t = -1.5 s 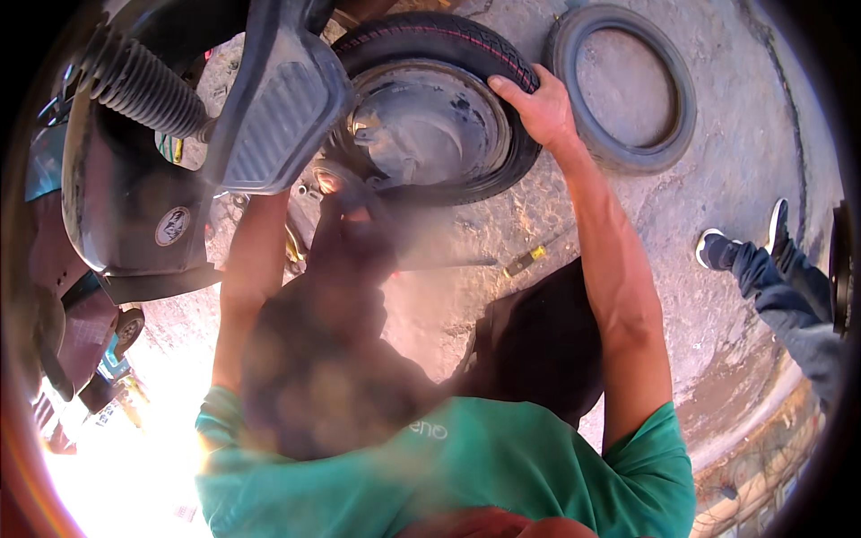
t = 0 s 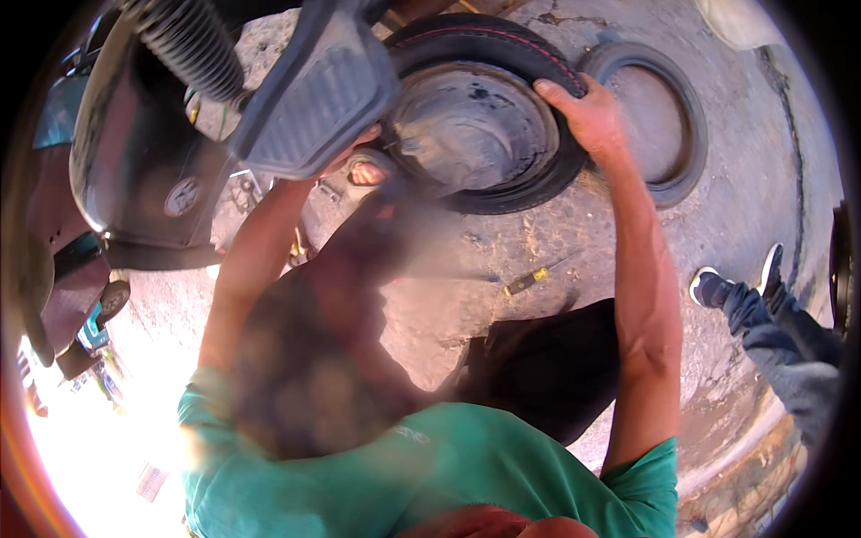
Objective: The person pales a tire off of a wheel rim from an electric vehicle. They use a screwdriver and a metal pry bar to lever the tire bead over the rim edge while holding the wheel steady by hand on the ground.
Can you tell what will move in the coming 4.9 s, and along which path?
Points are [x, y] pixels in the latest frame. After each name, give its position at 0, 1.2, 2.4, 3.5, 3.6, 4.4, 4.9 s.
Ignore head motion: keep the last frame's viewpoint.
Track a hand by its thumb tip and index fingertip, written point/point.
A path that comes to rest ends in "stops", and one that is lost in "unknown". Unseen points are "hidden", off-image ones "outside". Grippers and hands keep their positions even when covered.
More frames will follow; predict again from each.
wheel with black red-striped tire: [474, 116] [477, 121] [480, 116] [482, 121] [485, 124] [473, 117] [481, 138]
metal pry bar with red grip: [441, 277] [441, 277] hidden [562, 84] [613, 87] [645, 154] [611, 144]
left hand: [367, 120]/[366, 107] [362, 313]/[353, 302] [268, 331]/[263, 325] [420, 65]/[481, 48] [542, 62]/[581, 54] [642, 147]/[648, 148] [637, 124]/[636, 128]
right hand: [539, 89]/[568, 81] [537, 99]/[569, 88] [531, 101]/[559, 88] [521, 97]/[548, 85] [516, 97]/[538, 85] [532, 76]/[528, 79] [503, 93]/[525, 71]

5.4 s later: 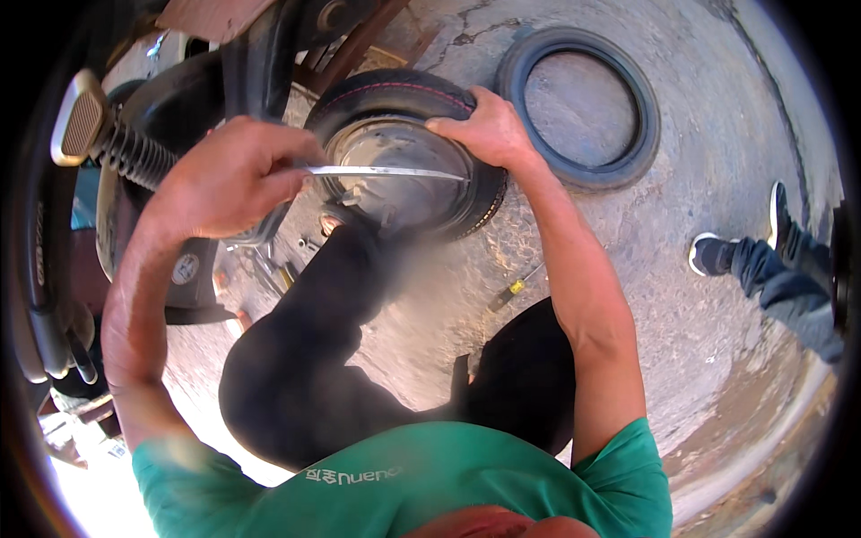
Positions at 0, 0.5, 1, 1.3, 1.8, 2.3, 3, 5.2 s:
metal pry bar with red grip: [363, 171] [402, 154] [402, 151] [407, 150] [415, 155] [429, 174] [484, 271] [524, 237]
left hand: [304, 177]/[316, 165] [373, 142]/[367, 138] [374, 145]/[372, 132] [380, 144]/[375, 138] [397, 159]/[378, 145] [403, 179]/[398, 180] [502, 263]/[504, 271] [541, 242]/[552, 263]
right hand: [432, 128]/[472, 96] [447, 122]/[484, 98] [448, 121]/[478, 100] [449, 120]/[481, 100] [451, 120]/[478, 100] [452, 122]/[484, 100] [437, 125]/[482, 91] [450, 106]/[482, 90]

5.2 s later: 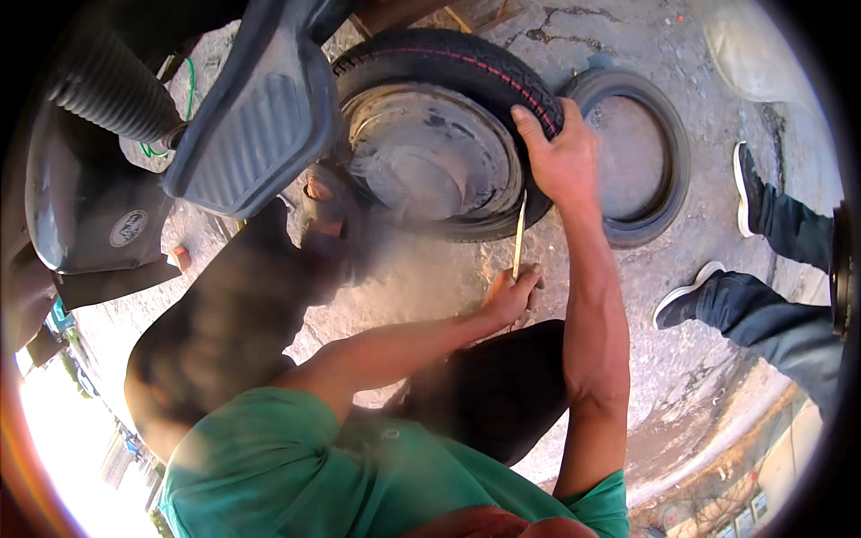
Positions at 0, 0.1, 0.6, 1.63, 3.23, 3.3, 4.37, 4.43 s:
metal pry bar with red grip: [518, 256] [515, 258] [502, 258] [430, 203] [460, 157] [463, 157] [463, 285] [461, 284]
left hand: [535, 267]/[537, 289] [532, 268]/[533, 290] [514, 270]/[509, 286] [377, 205]/[368, 195] [435, 142]/[425, 120] [439, 143]/[431, 120] [470, 316]/[455, 319] [469, 317]/[457, 321]
right hand: [521, 109]/[554, 103] [517, 115]/[547, 106] [518, 154]/[561, 143] [520, 150]/[559, 137] [522, 150]/[554, 137] [521, 150]/[553, 135] [516, 148]/[543, 131] [518, 148]/[545, 131]

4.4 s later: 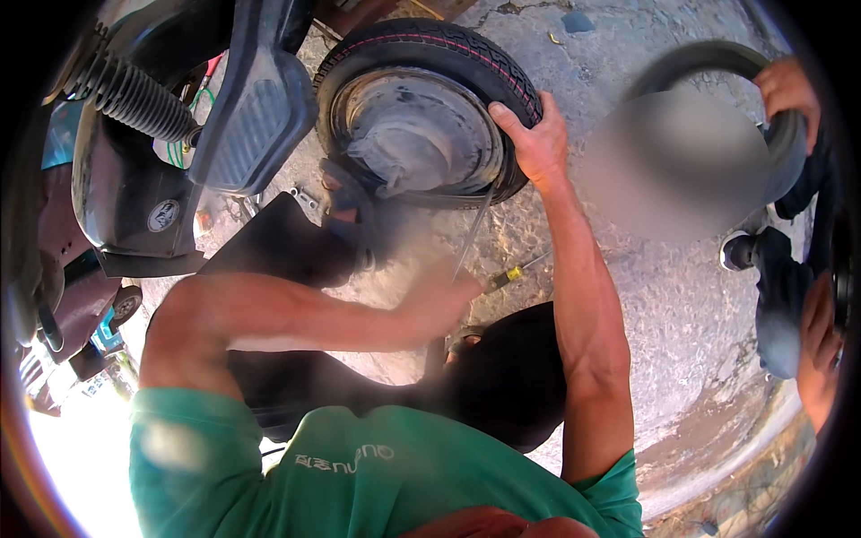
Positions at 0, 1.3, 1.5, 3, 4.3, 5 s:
metal pry bar with red grip: [465, 250] [394, 198] [390, 191] [453, 232] [506, 246] [503, 240]
left hand: [476, 281]/[467, 289] [374, 213]/[369, 209] [378, 201]/[368, 205] [457, 268]/[448, 281] [531, 260]/[539, 283] [530, 254]/[532, 280]
right hand: [490, 110]/[523, 94] [494, 111]/[528, 93] [496, 112]/[527, 94] [489, 110]/[524, 99] [509, 139]/[535, 125] [468, 103]/[515, 62]

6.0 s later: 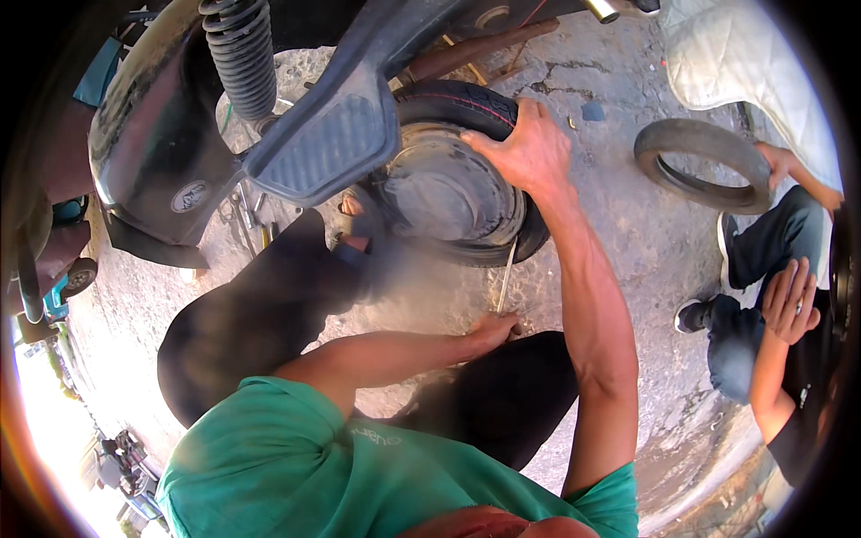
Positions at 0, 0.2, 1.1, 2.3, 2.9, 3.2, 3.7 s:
wheel with black red-striped tire: [451, 178] [449, 176] [448, 179] [452, 177] [479, 166] stops
metal pry bar with red grip: [503, 293] [499, 294] [436, 266] stops
left hand: [518, 315]/[517, 332] [515, 317]/[515, 333] [367, 165]/[354, 158] [317, 180]/[310, 171] [401, 126]/[384, 114] [376, 129]/[362, 117] [378, 134]/[365, 120]
right hand: [469, 137]/[516, 112] [467, 137]/[516, 114] [468, 137]/[516, 112] [494, 136]/[523, 115] [550, 198]/[563, 193] [550, 162]/[567, 154] [552, 167]/[565, 158]

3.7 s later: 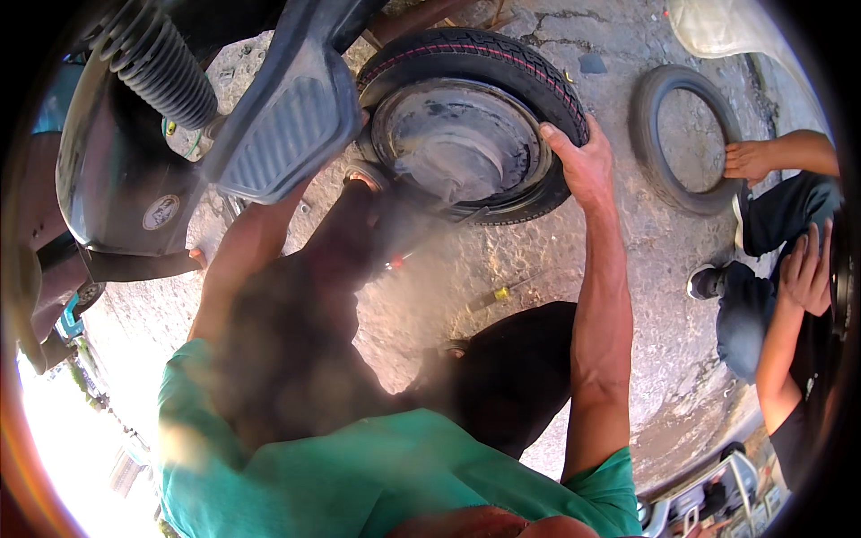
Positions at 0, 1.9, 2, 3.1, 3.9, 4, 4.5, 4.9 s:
metal pry bar with red grip: [433, 239] [466, 211] [450, 207] [477, 142] [496, 246] [497, 245] [543, 261] [558, 256]
left hand: [356, 105]/[344, 92] [439, 245]/[432, 243] [417, 231]/[418, 222] [443, 132]/[445, 123] [506, 261]/[494, 270] [510, 267]/[501, 277] [568, 278]/[568, 300] [574, 268]/[581, 299]

